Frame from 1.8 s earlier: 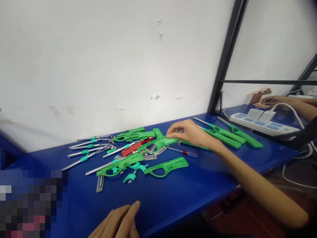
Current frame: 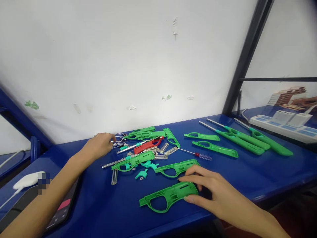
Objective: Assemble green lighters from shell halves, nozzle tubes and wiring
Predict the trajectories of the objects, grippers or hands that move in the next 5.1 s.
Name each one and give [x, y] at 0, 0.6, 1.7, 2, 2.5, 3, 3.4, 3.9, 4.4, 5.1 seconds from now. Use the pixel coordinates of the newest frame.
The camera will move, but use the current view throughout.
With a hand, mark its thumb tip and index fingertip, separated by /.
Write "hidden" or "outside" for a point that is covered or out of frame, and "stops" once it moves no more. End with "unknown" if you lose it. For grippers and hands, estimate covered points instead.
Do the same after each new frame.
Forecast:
metal nozzle tube with teal collar and wires: [138, 144] [138, 144] [139, 143] [138, 137] [132, 160] [131, 210] [131, 202] [133, 201] [133, 201] [137, 199]
left hand: [118, 145]/[116, 139] [120, 148]/[119, 142] [138, 145]/[138, 139] [137, 143]/[136, 136] [124, 167]/[122, 162] [118, 220]/[129, 206] [121, 211]/[128, 196] [125, 207]/[130, 198] [126, 206]/[131, 186] [148, 194]/[155, 187]
right hand: [185, 198]/[176, 181] [185, 197]/[176, 181] [184, 197]/[176, 181] [185, 198]/[176, 181] [185, 197]/[176, 174] [186, 197]/[177, 175] [186, 196]/[179, 182] [187, 196]/[179, 182] [186, 196]/[180, 186] [176, 210]/[174, 197]

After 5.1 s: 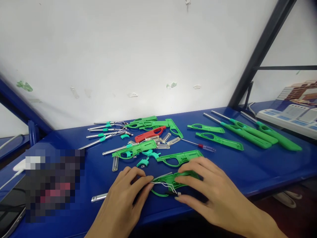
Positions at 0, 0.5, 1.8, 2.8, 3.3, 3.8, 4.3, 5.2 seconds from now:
metal nozzle tube with teal collar and wires: [137, 186] [136, 187] [136, 189] [138, 185] [137, 186] [140, 183] [141, 180] [139, 182]
teal plastic trigger: [143, 162] [143, 162] [143, 162] [164, 185] [167, 185] stops
left hand: [149, 182]/[156, 176] [148, 182]/[157, 177] [137, 165]/[140, 161] [151, 180]/[155, 187] [153, 180]/[160, 184] [148, 180]/[161, 180] [149, 180]/[161, 177] [161, 188]/[165, 180]
right hand: [178, 198]/[175, 185] [177, 185]/[174, 184] [179, 187]/[174, 186] [179, 186]/[175, 186] [178, 189]/[178, 190] [179, 191]/[179, 191] [179, 189]/[176, 187] [178, 187]/[177, 187]

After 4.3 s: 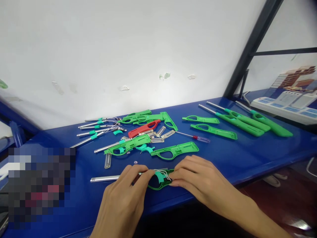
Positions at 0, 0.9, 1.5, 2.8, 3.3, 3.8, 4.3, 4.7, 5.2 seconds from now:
metal nozzle tube with teal collar and wires: [134, 176] [131, 178] [126, 181] [129, 183] [130, 182] stops
left hand: [142, 176]/[154, 171] [154, 183]/[158, 174] [156, 181]/[157, 174] [148, 185]/[156, 175] [136, 176]/[145, 178] [138, 177]/[150, 171] [134, 181]/[155, 177] [132, 182]/[156, 177] [133, 184]/[159, 178]
right hand: [172, 182]/[169, 181] [171, 180]/[171, 180] [170, 174]/[172, 179] [173, 180]/[171, 183] [171, 170]/[158, 167] [165, 171]/[158, 170] [166, 169]/[158, 175] [170, 169]/[159, 176] [172, 169]/[159, 178]

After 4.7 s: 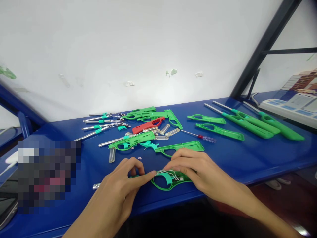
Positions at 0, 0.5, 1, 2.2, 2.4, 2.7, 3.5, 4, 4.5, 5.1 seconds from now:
left hand: [137, 177]/[160, 173] [137, 179]/[163, 175] [143, 175]/[159, 172] [140, 177]/[158, 177] [140, 178]/[158, 178] [144, 177]/[157, 163] [162, 172]/[168, 168] [158, 173]/[166, 169] [157, 173]/[166, 167] [130, 158]/[137, 156]
right hand: [175, 166]/[164, 173] [177, 167]/[164, 174] [177, 167]/[163, 173] [183, 168]/[163, 174] [181, 167]/[163, 173] [179, 165]/[166, 168] [177, 167]/[172, 169] [183, 155]/[178, 154] [162, 136]/[161, 134] [171, 135]/[172, 137]

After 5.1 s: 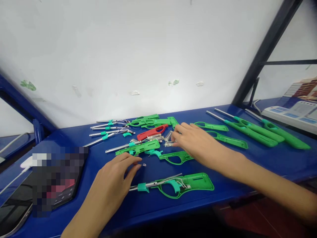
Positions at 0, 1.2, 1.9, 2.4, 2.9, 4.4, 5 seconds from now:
clear plastic fuel tank: [169, 144] [180, 149] [185, 145] [182, 147] [181, 148] [202, 169] [196, 171]
tiny metal valve clip: [144, 165] [159, 146] [168, 145] [173, 148] [173, 151] hidden hidden
left hand: [136, 164]/[142, 163] [157, 145]/[160, 147] [169, 143]/[170, 146] [179, 144]/[165, 147] [180, 148]/[153, 153] [180, 171]/[181, 178] [173, 176]/[182, 172]
right hand: [175, 142]/[176, 144] [179, 153]/[174, 151] [178, 150]/[184, 148] [181, 146]/[185, 151] [184, 146]/[184, 155] [202, 174]/[196, 165] [201, 174]/[195, 174]

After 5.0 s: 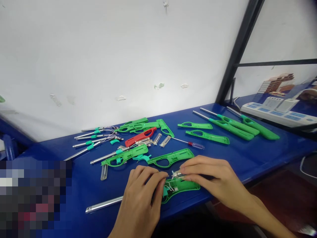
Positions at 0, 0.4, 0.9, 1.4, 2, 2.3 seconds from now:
left hand: [160, 180]/[169, 176] [162, 181]/[169, 181] [162, 180]/[169, 180] [163, 181]/[172, 181] [165, 182]/[172, 185] [165, 182]/[171, 184]

